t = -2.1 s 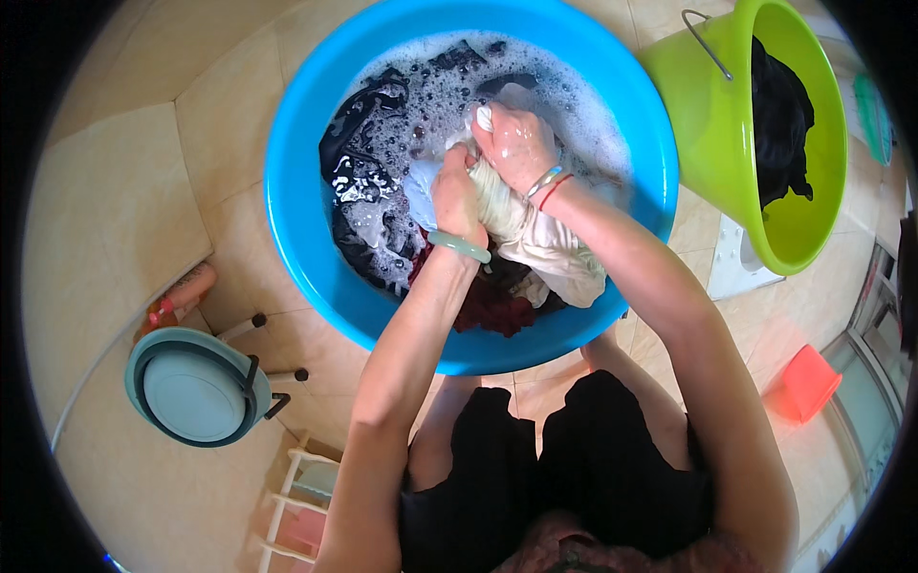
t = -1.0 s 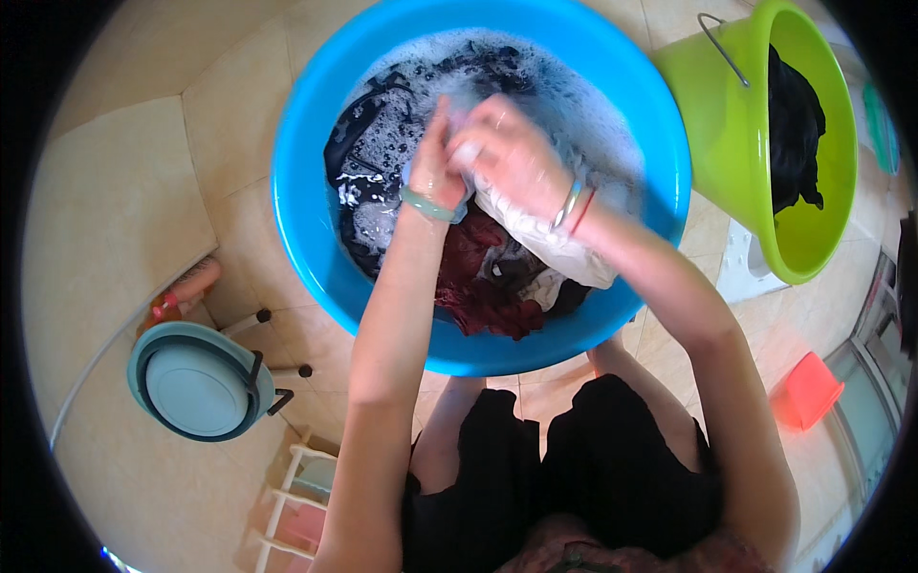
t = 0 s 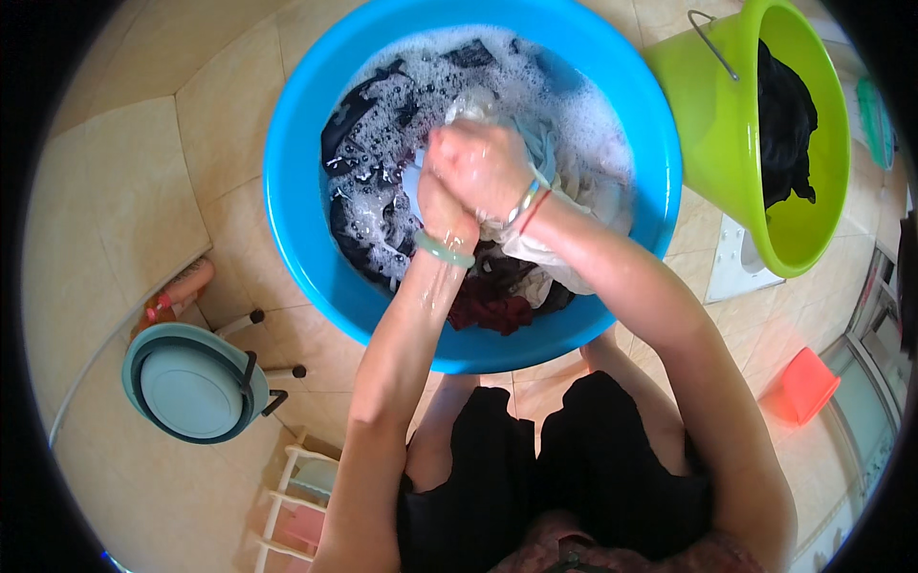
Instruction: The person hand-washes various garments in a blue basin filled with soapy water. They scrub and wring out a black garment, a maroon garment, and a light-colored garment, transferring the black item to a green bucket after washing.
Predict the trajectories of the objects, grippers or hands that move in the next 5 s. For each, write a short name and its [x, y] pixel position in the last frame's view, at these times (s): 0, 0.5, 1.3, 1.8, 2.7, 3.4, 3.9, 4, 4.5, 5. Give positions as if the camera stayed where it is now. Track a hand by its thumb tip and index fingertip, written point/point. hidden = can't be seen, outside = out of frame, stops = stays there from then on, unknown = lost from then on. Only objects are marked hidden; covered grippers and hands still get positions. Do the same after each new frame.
white garment with light blue patches: [514, 160] [505, 156] [513, 142] [505, 204] [510, 162] [523, 176] [511, 146] [498, 138] [511, 155] [432, 182]
left hand: [437, 151]/[463, 134] [424, 161]/[443, 141] [446, 105]/[452, 92] [430, 132]/[451, 147] [455, 150]/[464, 136] [463, 106]/[475, 102] [424, 118]/[458, 121] [408, 145]/[437, 148] [431, 158]/[455, 143] [299, 153]/[323, 124]
right hand: [446, 145]/[459, 154] [426, 196]/[440, 198] [464, 183]/[454, 174] [454, 130]/[467, 136] [413, 203]/[440, 207] [524, 100]/[522, 98] [417, 197]/[446, 205] [410, 176]/[427, 176] [412, 210]/[432, 216] [516, 218]/[535, 171]

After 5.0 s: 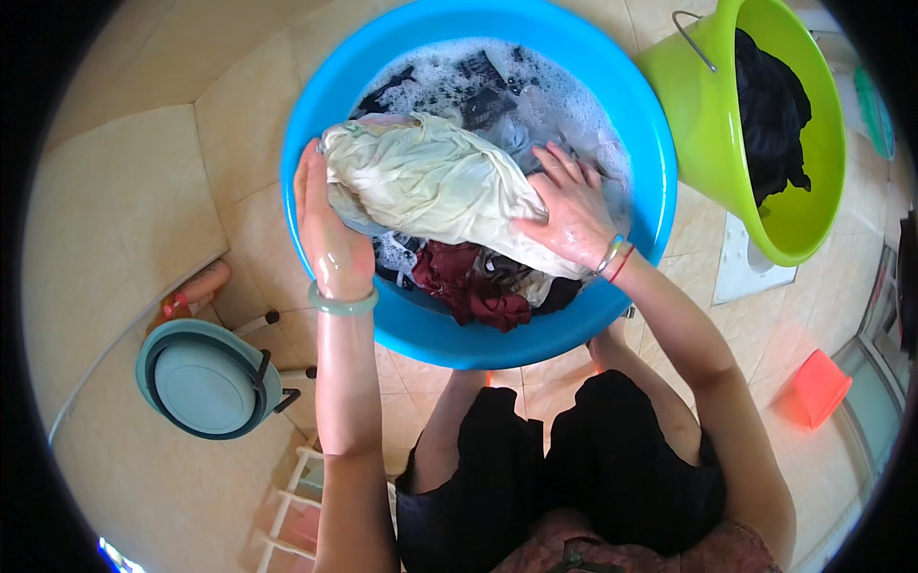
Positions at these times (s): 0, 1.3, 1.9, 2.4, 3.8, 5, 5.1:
white garment with light blue patches: [438, 183] [479, 120] [473, 108] [446, 162] [457, 133] [455, 165] [459, 155]
left hand: [313, 157]/[335, 131] [470, 155]/[466, 115] [445, 155]/[436, 129] [399, 144]/[445, 130] [437, 130]/[416, 121] [392, 152]/[417, 138] [386, 145]/[410, 128]
right hand: [518, 218]/[535, 172] [508, 136]/[497, 108] [527, 113]/[521, 106] [414, 275]/[388, 256] [503, 129]/[516, 132] [479, 128]/[495, 121] [496, 113]/[513, 104]

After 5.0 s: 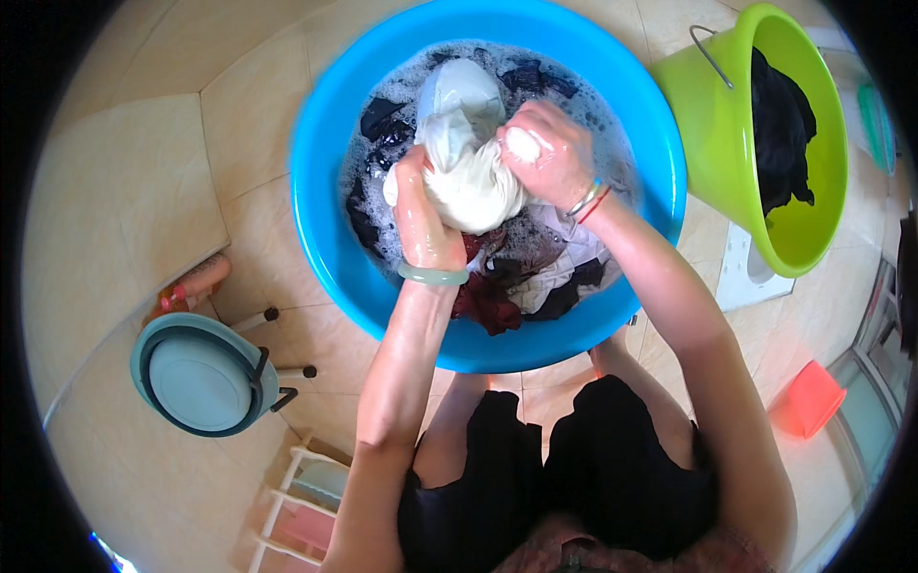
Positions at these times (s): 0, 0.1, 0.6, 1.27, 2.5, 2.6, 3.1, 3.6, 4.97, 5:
white garment with light blue patches: [466, 169] [470, 159] [465, 119] [461, 141] [481, 157] [492, 159] [487, 145] [481, 158] stops
left hand: [404, 153]/[429, 140] [398, 145]/[421, 130] [470, 116]/[445, 104] [401, 132]/[451, 119] [492, 141]/[490, 107] [495, 140]/[486, 113] [445, 129]/[447, 115] [443, 120]/[485, 108] [460, 160]/[457, 135] [457, 165]/[456, 145]
right hand: [492, 133]/[507, 127] [508, 118]/[524, 111] [496, 133]/[509, 118] [403, 255]/[410, 236] [511, 144]/[505, 119] [510, 137]/[501, 120] [509, 136]/[494, 120] [408, 274]/[400, 245] [498, 157]/[498, 145] [500, 159]/[503, 154]

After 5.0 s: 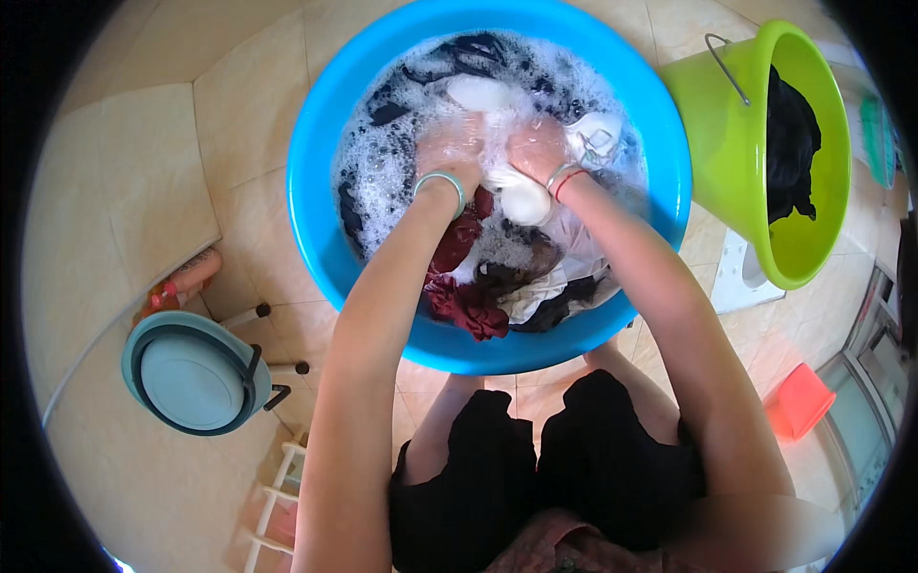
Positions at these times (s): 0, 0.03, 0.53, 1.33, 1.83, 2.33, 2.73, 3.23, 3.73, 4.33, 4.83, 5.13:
white garment with light blue patches: [499, 150] [493, 153] [504, 133] [519, 170] [566, 223] [547, 217] [549, 219] [567, 260] [542, 242] [625, 145] [520, 220] [578, 255]
left hand: [466, 153]/[464, 127] [463, 158]/[462, 137] [477, 124]/[469, 90] [525, 157]/[539, 125] [545, 201]/[587, 181] [606, 247]/[583, 170] [587, 222]/[582, 180] [606, 295]/[611, 227] [593, 252]/[579, 198] [474, 161]/[511, 154] [448, 147]/[519, 130] [533, 173]/[581, 172]
right hand: [504, 151]/[505, 138] [506, 153]/[509, 147] [502, 144]/[512, 113] [562, 141]/[519, 104] [616, 162]/[546, 100] [536, 158]/[525, 155] [534, 149]/[516, 110] [565, 209]/[530, 191] [529, 155]/[530, 182] [815, 112]/[803, 111] [589, 314]/[571, 300] [643, 134]/[556, 93]

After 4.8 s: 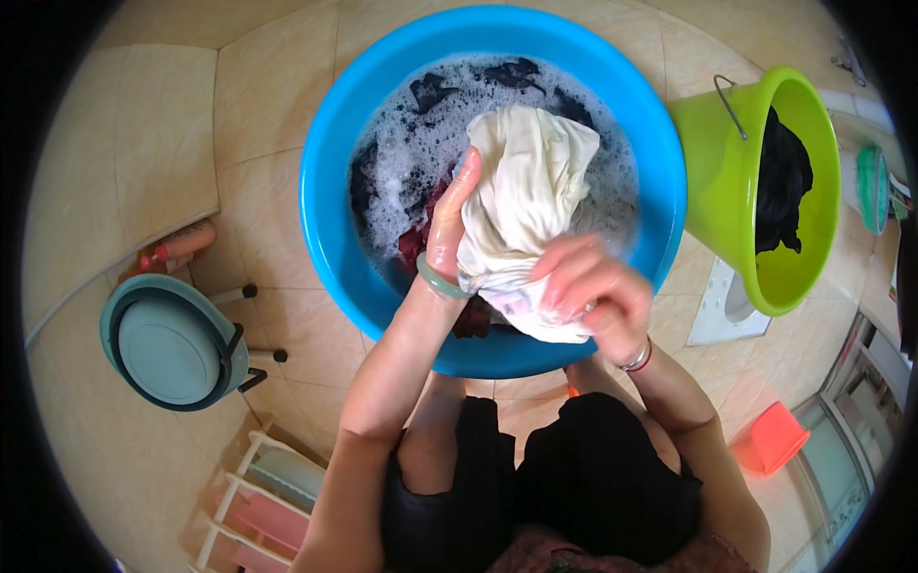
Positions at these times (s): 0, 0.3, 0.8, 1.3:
white garment with light blue patches: [524, 218] [571, 260] [558, 256] [554, 302]
left hand: [464, 146]/[527, 141] [537, 180]/[580, 186] [600, 237]/[572, 167] [556, 209]/[609, 235]
right hand: [584, 304]/[566, 292] [640, 152]/[565, 111] [545, 169]/[542, 119] [625, 199]/[560, 147]

